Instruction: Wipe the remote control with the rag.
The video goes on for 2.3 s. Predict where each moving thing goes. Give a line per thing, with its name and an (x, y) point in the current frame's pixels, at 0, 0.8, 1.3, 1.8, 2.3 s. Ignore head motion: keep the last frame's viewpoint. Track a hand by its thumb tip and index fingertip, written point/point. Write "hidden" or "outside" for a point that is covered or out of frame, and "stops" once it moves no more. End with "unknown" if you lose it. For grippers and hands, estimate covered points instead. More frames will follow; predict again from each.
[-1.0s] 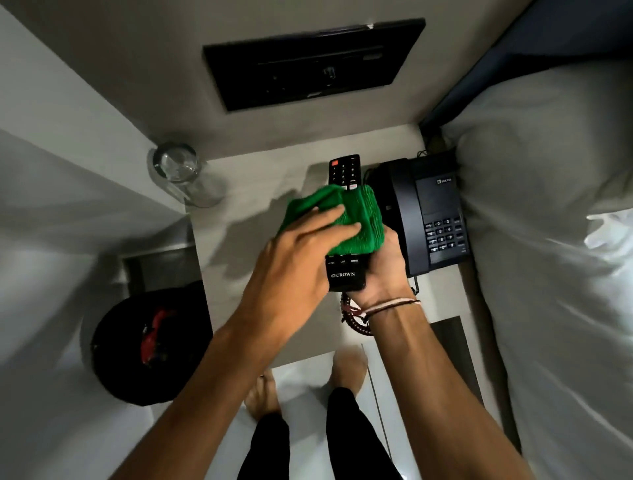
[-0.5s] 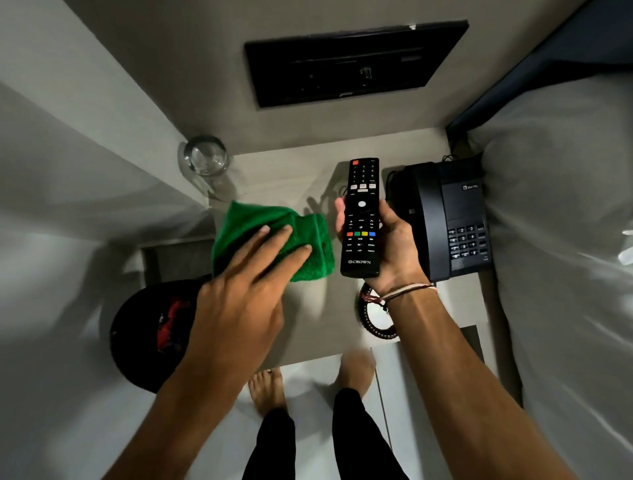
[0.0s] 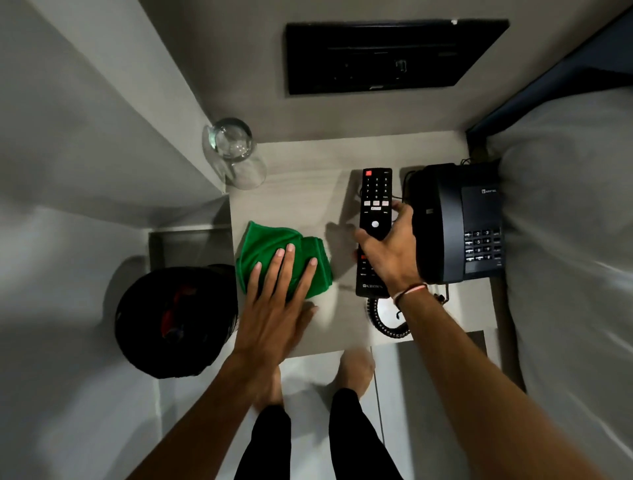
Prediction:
black remote control: (375, 232) (352, 232) stops
green rag: (282, 259) (250, 305) hidden hidden hidden
left hand: (311, 303)/(305, 260) (231, 298)/(240, 285) unknown
right hand: (356, 233)/(382, 206) (312, 229)/(328, 221) unknown

